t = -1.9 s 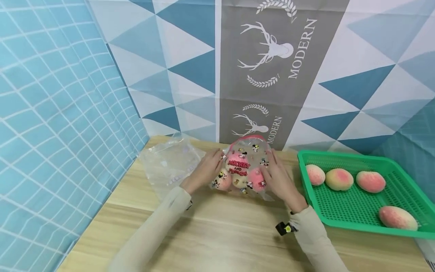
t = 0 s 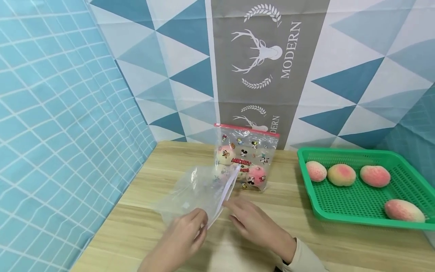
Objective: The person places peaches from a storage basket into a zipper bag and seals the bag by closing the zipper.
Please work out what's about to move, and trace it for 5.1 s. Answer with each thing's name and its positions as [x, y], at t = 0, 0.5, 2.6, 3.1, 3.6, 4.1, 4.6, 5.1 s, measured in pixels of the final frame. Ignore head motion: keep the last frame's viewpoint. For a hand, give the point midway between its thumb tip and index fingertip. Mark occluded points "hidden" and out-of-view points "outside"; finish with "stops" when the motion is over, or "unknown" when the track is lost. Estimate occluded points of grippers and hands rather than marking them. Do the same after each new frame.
clear bag with lilac zipper: [197, 196] [212, 207] [221, 218] [220, 216] [214, 220] [201, 213] [193, 205] [194, 200]
oblong pink and cream peach: [404, 212] [404, 212] [391, 196] [372, 176] [246, 201] [241, 217] [237, 216] [237, 212]
left hand: [201, 225] [194, 203] [218, 202] [217, 203] [216, 205] [208, 197] stops
right hand: [221, 213] [239, 232] [387, 189] [371, 173] [256, 194] [234, 215] [232, 218] [235, 211]

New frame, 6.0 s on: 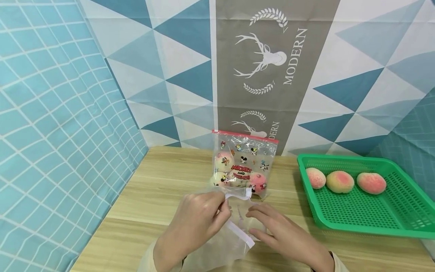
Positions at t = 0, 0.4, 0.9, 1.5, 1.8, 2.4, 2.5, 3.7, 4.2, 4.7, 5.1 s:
clear bag with lilac zipper: [221, 234] [225, 236] [228, 236] [231, 233] [231, 233] [232, 235] [232, 235] [232, 233] stops
pale pink and cream peach: [315, 178] [315, 178] [315, 178] [315, 178] [316, 180] [320, 188] [319, 188] [306, 183] [254, 225] [252, 230] [250, 233]
left hand: [216, 213] [217, 213] [218, 214] [219, 213] [219, 213] [220, 214] [220, 214] [221, 214] [225, 226] [229, 232] [229, 232]
right hand: [246, 226] [251, 225] [304, 182] [314, 185] [315, 182] [317, 188] [316, 188] [301, 189] [252, 227] [241, 232] [238, 236]

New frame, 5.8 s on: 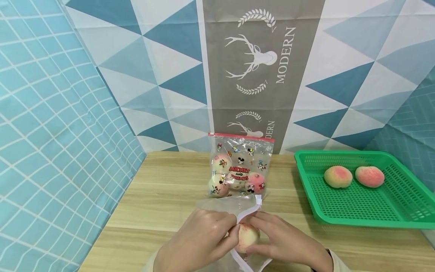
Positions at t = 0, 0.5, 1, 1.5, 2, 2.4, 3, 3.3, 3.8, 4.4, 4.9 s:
clear bag with lilac zipper: [226, 236] [225, 237] [226, 237] [226, 237] [226, 237] [230, 236] [239, 242] stops
yellow peach with pink blush: [338, 177] [338, 177] [338, 177] [338, 177] [338, 177] [338, 177] [336, 177] [342, 185] [339, 194] [328, 185] [317, 192]
right hand: [236, 240] [235, 238] [236, 239] [235, 239] [238, 236] [256, 228] [330, 179] [341, 177] [335, 192] [320, 184] [307, 193]

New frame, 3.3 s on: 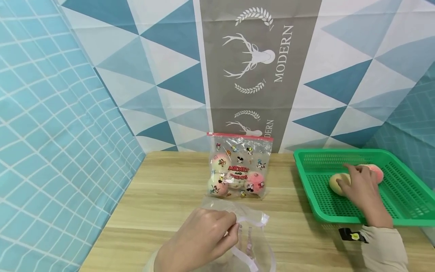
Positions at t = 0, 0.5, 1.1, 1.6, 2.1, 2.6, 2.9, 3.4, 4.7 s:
clear bag with lilac zipper: [237, 242] [235, 241] [236, 242] [236, 242] [235, 242] [226, 244] [223, 239] [224, 238] [222, 221]
yellow peach with pink blush: [341, 184] [338, 193] [326, 184] [315, 191] [277, 232] [257, 256] [252, 232] [244, 235] [219, 232]
left hand: [228, 233] [226, 232] [227, 232] [228, 232] [228, 231] [227, 230] [228, 227] [226, 227] [189, 192]
right hand: [340, 175] [334, 191] [319, 182] [305, 192] [269, 241] [247, 266] [242, 244] [245, 229] [244, 200]

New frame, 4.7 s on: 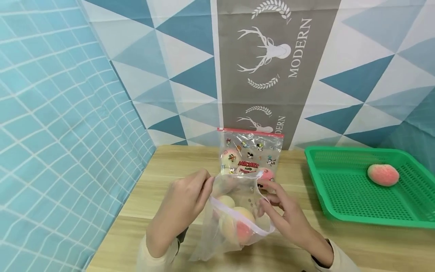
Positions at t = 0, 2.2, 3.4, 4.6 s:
clear bag with lilac zipper: [235, 215] [244, 235] [248, 216] [243, 210]
yellow peach with pink blush: [237, 225] [252, 251] [266, 222] [247, 220]
rosy pink peach: [383, 175] [368, 186] [280, 194] hidden
left hand: [204, 186] [268, 205] [270, 176] [249, 185]
right hand: [256, 196] [361, 180] [272, 193] [270, 201]

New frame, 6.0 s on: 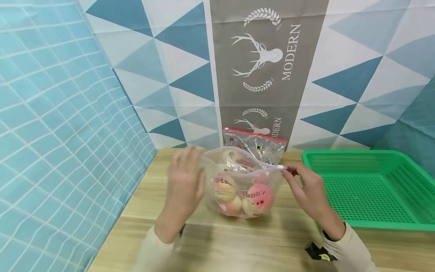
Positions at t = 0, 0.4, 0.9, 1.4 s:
right hand: [281, 174] [275, 181] [286, 180] [294, 171]

